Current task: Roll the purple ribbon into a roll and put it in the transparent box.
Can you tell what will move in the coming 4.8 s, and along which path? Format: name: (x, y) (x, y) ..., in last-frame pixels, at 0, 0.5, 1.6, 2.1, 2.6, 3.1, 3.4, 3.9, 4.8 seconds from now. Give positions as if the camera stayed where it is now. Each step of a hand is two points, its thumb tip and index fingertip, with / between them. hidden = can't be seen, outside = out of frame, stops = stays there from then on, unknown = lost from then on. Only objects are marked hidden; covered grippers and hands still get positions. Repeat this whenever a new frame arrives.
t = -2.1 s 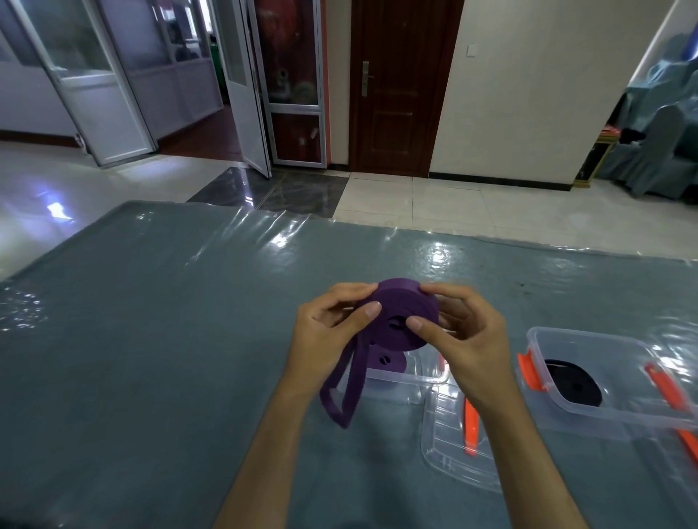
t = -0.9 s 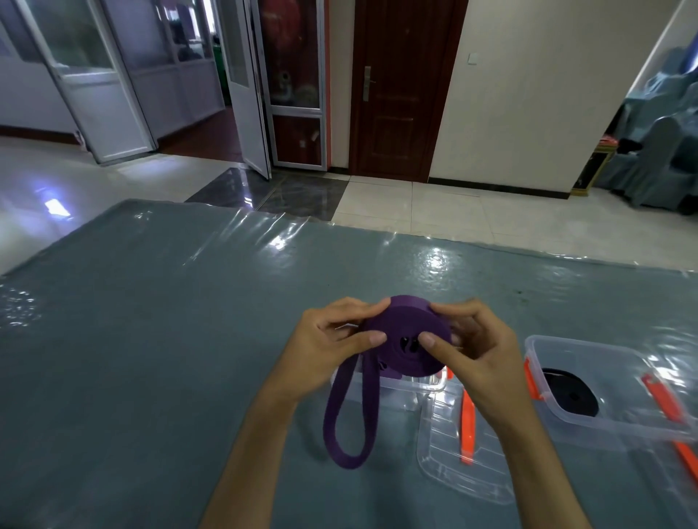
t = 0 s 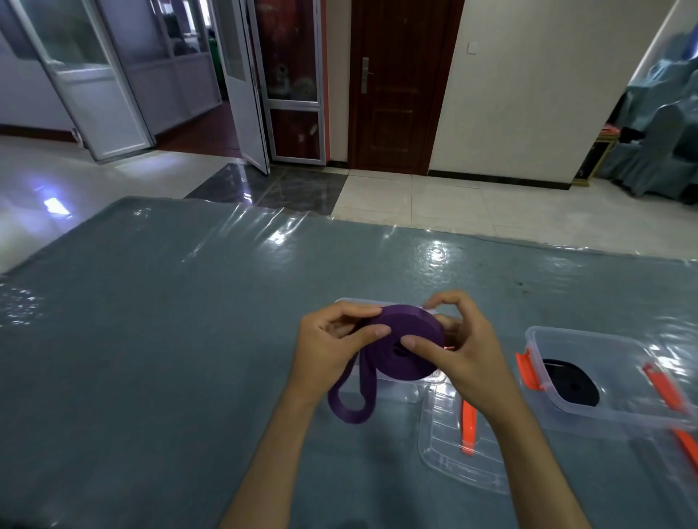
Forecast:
purple ribbon roll: (401, 344) (408, 343) (405, 358) (402, 345) (420, 342) (434, 350) (435, 351) (414, 365) (401, 375)
left hand: (385, 326)/(378, 305) (384, 335)/(379, 306) (391, 328)/(397, 311) (340, 323)/(362, 331) (337, 357)/(337, 352) (316, 322)/(323, 334) (310, 318)/(326, 330) (392, 346)/(388, 326) (388, 362)/(380, 335)
right hand: (405, 339)/(424, 310) (418, 335)/(423, 289) (410, 352)/(418, 321) (413, 343)/(416, 307) (429, 344)/(432, 309) (438, 351)/(442, 321) (444, 350)/(446, 320) (420, 363)/(415, 331) (415, 355)/(403, 332)

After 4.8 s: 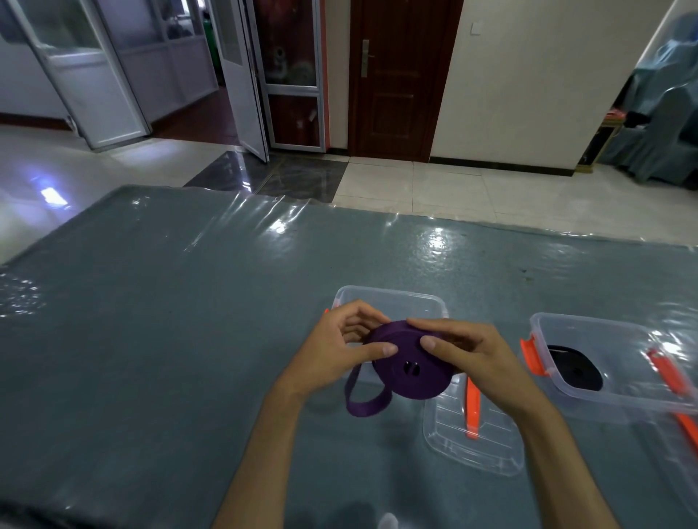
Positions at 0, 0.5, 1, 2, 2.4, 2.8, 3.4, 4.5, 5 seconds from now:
purple ribbon roll: (410, 361) (409, 348) (409, 354) (418, 361) (424, 351) (419, 345) (424, 334) (392, 330) (383, 345)
left hand: (396, 348)/(388, 322) (393, 329)/(394, 302) (387, 340)/(389, 313) (387, 338)/(377, 319) (380, 330)/(388, 319) (384, 326)/(367, 337) (387, 328)/(382, 329) (378, 321)/(374, 310) (368, 339)/(366, 329)
right hand: (424, 341)/(411, 318) (429, 343)/(422, 307) (430, 347)/(424, 306) (422, 356)/(427, 306) (428, 345)/(436, 306) (422, 340)/(433, 306) (428, 330)/(447, 305) (409, 331)/(404, 327) (394, 349)/(393, 348)

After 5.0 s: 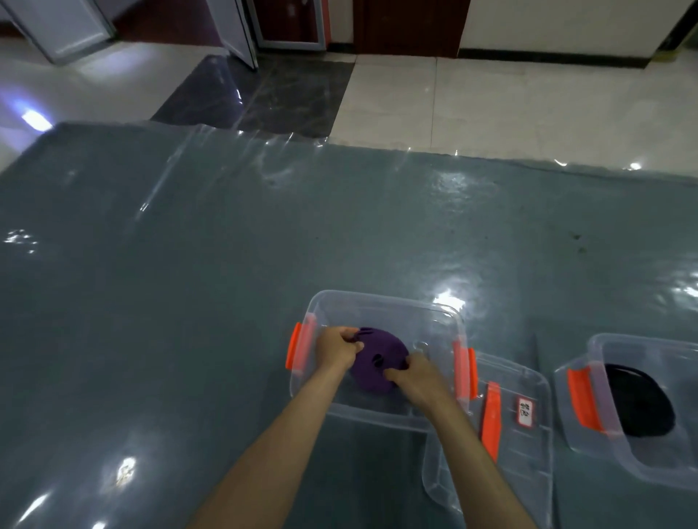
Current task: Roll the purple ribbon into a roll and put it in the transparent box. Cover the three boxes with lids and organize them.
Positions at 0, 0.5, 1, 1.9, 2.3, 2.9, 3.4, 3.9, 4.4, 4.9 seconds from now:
clear lid with orange handle: (490, 434) (490, 434) (490, 434) (508, 488) (525, 506) (417, 355) (388, 351) (382, 353) stops
left hand: (358, 349)/(357, 333) (356, 336)/(348, 329) (362, 446)/(356, 411) (331, 473)/(350, 415) (337, 472)/(349, 413) (318, 439)/(329, 406) (312, 349)/(290, 329) (309, 358)/(301, 330) (318, 433)/(319, 402) outside/(440, 503)
right hand: (389, 375)/(388, 374) (401, 359)/(407, 343) (498, 443)/(494, 426) (497, 498)/(509, 502) outside/(536, 527) (413, 373)/(411, 350) (426, 374)/(410, 345) (458, 386)/(473, 359) (485, 461)/(493, 429) outside

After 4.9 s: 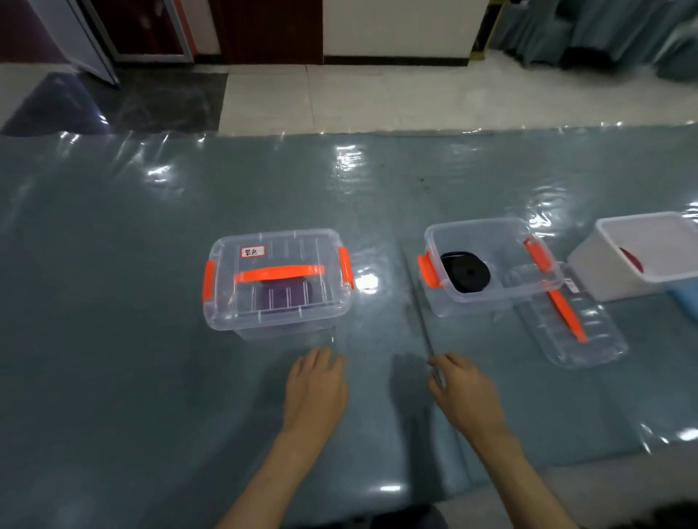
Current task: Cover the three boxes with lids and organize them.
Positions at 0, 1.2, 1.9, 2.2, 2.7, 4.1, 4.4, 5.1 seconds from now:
clear lid with orange handle: (566, 314) (552, 316) (600, 332) (564, 294) (487, 259) (493, 258) stops
left hand: (338, 376)/(341, 359) (475, 336)/(486, 283) (471, 336)/(479, 287) (477, 324)/(476, 288) (470, 271)/(433, 262) (518, 343)/(505, 332) (574, 354)/(561, 338) (671, 304)/(659, 267)
right hand: (435, 380)/(433, 368) (573, 322)/(575, 317) (623, 346)/(632, 330) (587, 300)/(582, 281) (504, 261)/(488, 246) (602, 319)/(595, 311) (654, 346)/(647, 342) outside

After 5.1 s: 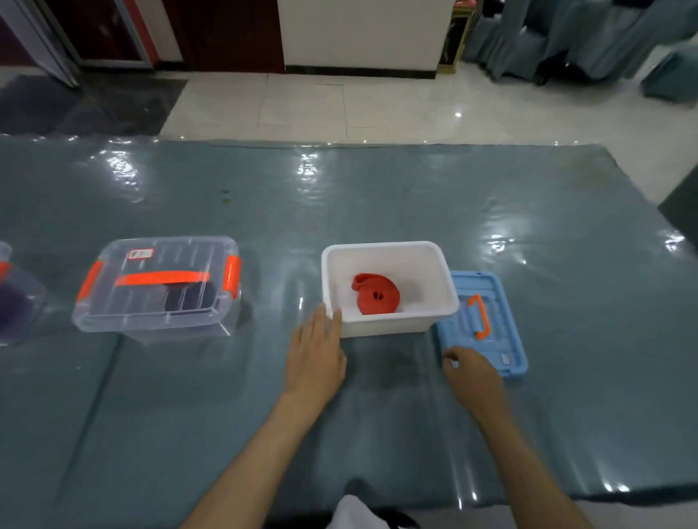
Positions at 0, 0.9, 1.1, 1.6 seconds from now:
blue lid with orange handle: (480, 322) (498, 286) (470, 253) (390, 279)
left hand: (334, 349)/(331, 304) (354, 360)/(357, 309) (354, 358)/(357, 311) (343, 297)/(325, 278)
right hand: (449, 363)/(448, 361) (514, 299)/(504, 307) (492, 267)/(484, 271) (420, 279)/(410, 268)

